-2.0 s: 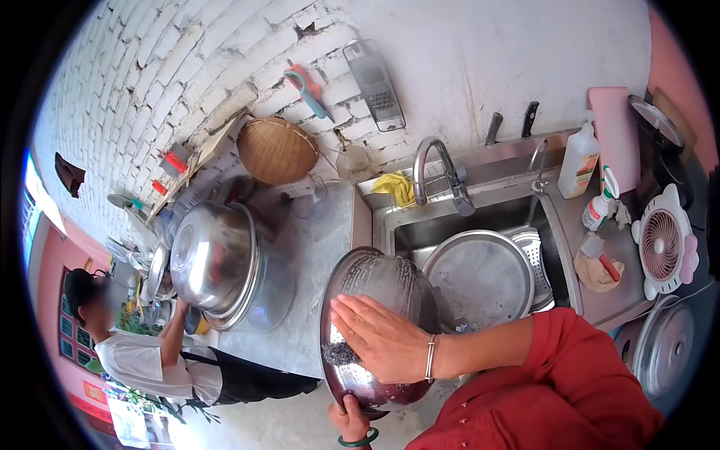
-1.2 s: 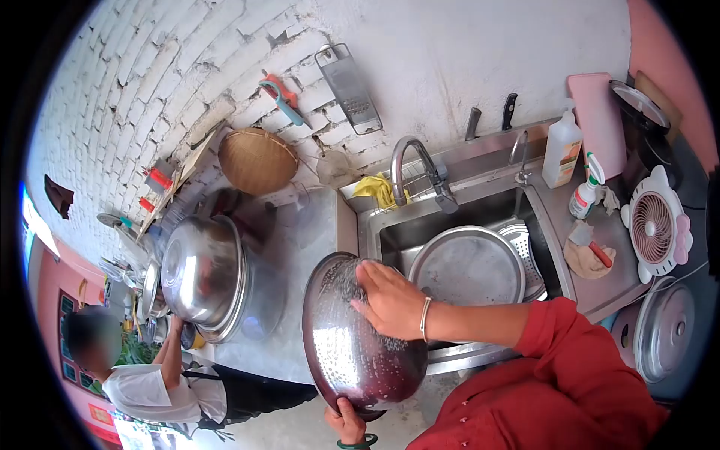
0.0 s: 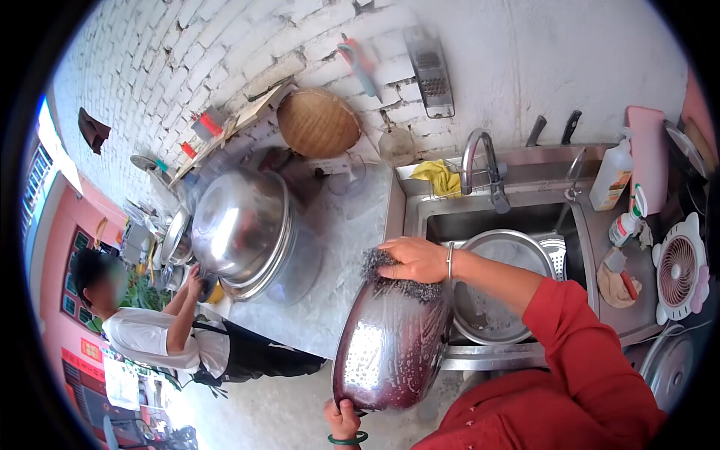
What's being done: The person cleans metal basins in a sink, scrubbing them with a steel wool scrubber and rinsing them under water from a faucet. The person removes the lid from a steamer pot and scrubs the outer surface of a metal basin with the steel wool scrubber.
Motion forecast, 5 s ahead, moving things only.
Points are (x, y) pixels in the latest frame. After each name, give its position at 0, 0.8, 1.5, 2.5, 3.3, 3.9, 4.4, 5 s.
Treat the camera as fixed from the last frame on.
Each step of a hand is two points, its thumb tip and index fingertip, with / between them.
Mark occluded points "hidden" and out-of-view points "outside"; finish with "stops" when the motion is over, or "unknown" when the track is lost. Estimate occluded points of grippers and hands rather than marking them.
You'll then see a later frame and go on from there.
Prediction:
stainless steel basin: (391, 335) (388, 335) (392, 327) (393, 328) (424, 282) (425, 319) (424, 308) (431, 283)
steel wool scrubber: (394, 279) (417, 264) (433, 253) (405, 258) (367, 349) (404, 300) (410, 280) (376, 329)
left hand: (349, 398)/(354, 404) (328, 395)/(338, 402) (326, 397)/(339, 395) (346, 382)/(356, 380) (373, 343)/(377, 349) (379, 352)/(384, 355) (375, 343)/(381, 343) (379, 328)/(385, 333)
right hand: (377, 281)/(371, 270) (401, 265)/(399, 262) (419, 251)/(417, 255) (391, 261)/(391, 257) (391, 322)/(383, 315) (415, 292)/(408, 285) (404, 282)/(399, 276) (399, 308)/(393, 302)

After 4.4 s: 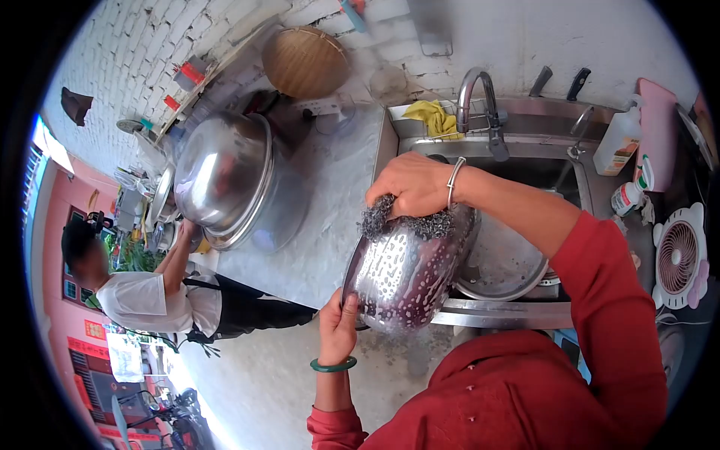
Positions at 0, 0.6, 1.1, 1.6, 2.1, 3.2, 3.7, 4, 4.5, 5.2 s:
stainless steel basin: (412, 254) (421, 227) (412, 246) (393, 248) (412, 259) (367, 285) (367, 290) (387, 270) (409, 270) (407, 255)
steel wool scrubber: (396, 220) (358, 276) (414, 184) (410, 165) (344, 262) (339, 227) (316, 237) (347, 186) (361, 185) (356, 164)
left hand: (356, 292)/(363, 292) (362, 275)/(369, 281) (355, 284)/(359, 269) (324, 283)/(334, 273) (342, 276)/(352, 282) (331, 330)/(344, 332) (344, 340)/(352, 345) (367, 334)/(370, 334) (392, 324)/(390, 328) (393, 316)/(392, 322)
right hand: (389, 222)/(384, 216) (383, 252)/(377, 246) (404, 183)/(397, 174) (397, 166)/(400, 161) (371, 235)/(368, 224) (339, 225)/(322, 200) (335, 249)/(327, 207) (351, 205)/(355, 186) (372, 204)/(371, 173) (369, 179)/(360, 153)

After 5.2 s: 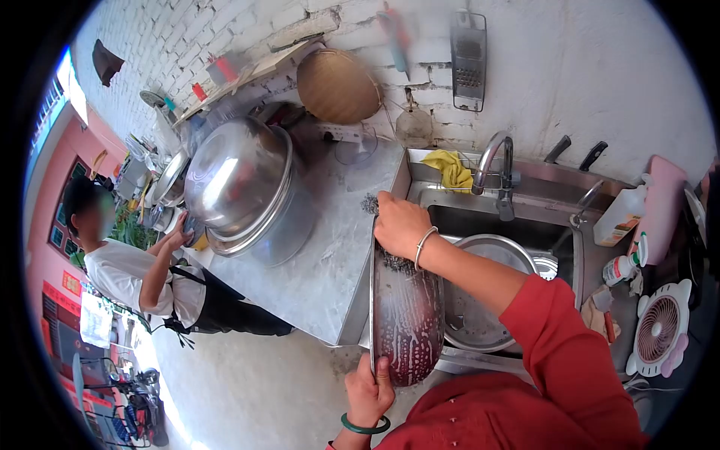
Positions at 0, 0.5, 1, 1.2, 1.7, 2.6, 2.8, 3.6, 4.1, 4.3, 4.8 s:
stainless steel basin: (406, 304) (408, 297) (403, 307) (393, 312) (394, 317) (396, 321) (392, 296) (390, 315) (388, 296) (389, 289) (388, 307)
steel wool scrubber: (374, 209) (396, 208) (389, 220) (392, 249) (390, 279) (398, 285) (386, 327) (390, 301) (381, 327) (370, 340) (383, 281)
left hand: (383, 356)/(381, 362) (382, 358)/(379, 365) (375, 361)/(373, 365) (366, 362)/(365, 369) (369, 364)/(366, 375) (373, 364)/(370, 368) (369, 362)/(369, 369) (374, 365)/(369, 371) (366, 362)/(364, 372) (365, 362)/(361, 373) (361, 358)/(359, 367)
right hand: (383, 226)/(380, 199) (395, 203)/(406, 192) (387, 222)/(399, 210) (394, 254)/(393, 234) (396, 295)/(385, 273) (405, 301)/(395, 286) (397, 328)/(387, 316) (402, 305)/(393, 289) (393, 315)/(382, 302) (386, 321)/(377, 309) (386, 302)/(378, 284)

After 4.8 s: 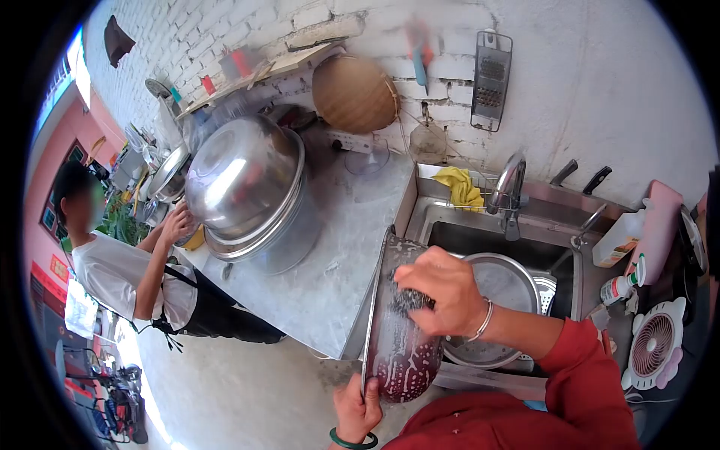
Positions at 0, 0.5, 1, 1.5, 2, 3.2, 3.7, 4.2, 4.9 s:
stainless steel basin: (405, 324) (384, 309) (389, 307) (391, 298) (381, 300) (391, 304) (393, 298) (393, 307) (391, 305)
steel wool scrubber: (412, 298) (401, 362) (433, 278) (412, 342) (425, 307) (406, 282) (404, 327) (400, 303) (423, 298)
left hand: (377, 376)/(374, 385) (353, 374)/(356, 377) (353, 366)/(353, 365) (352, 359)/(354, 356) (340, 355)/(341, 350) (358, 360)/(358, 353) (363, 361)/(364, 359) (366, 367)/(364, 361) (355, 363)/(357, 360)
right hand: (413, 320)/(408, 302) (416, 359)/(402, 339) (440, 299)/(423, 274) (433, 329)/(411, 318) (440, 305)/(426, 284) (424, 295)/(403, 276) (421, 323)/(406, 308) (416, 314)/(401, 298) (430, 311)/(419, 288)

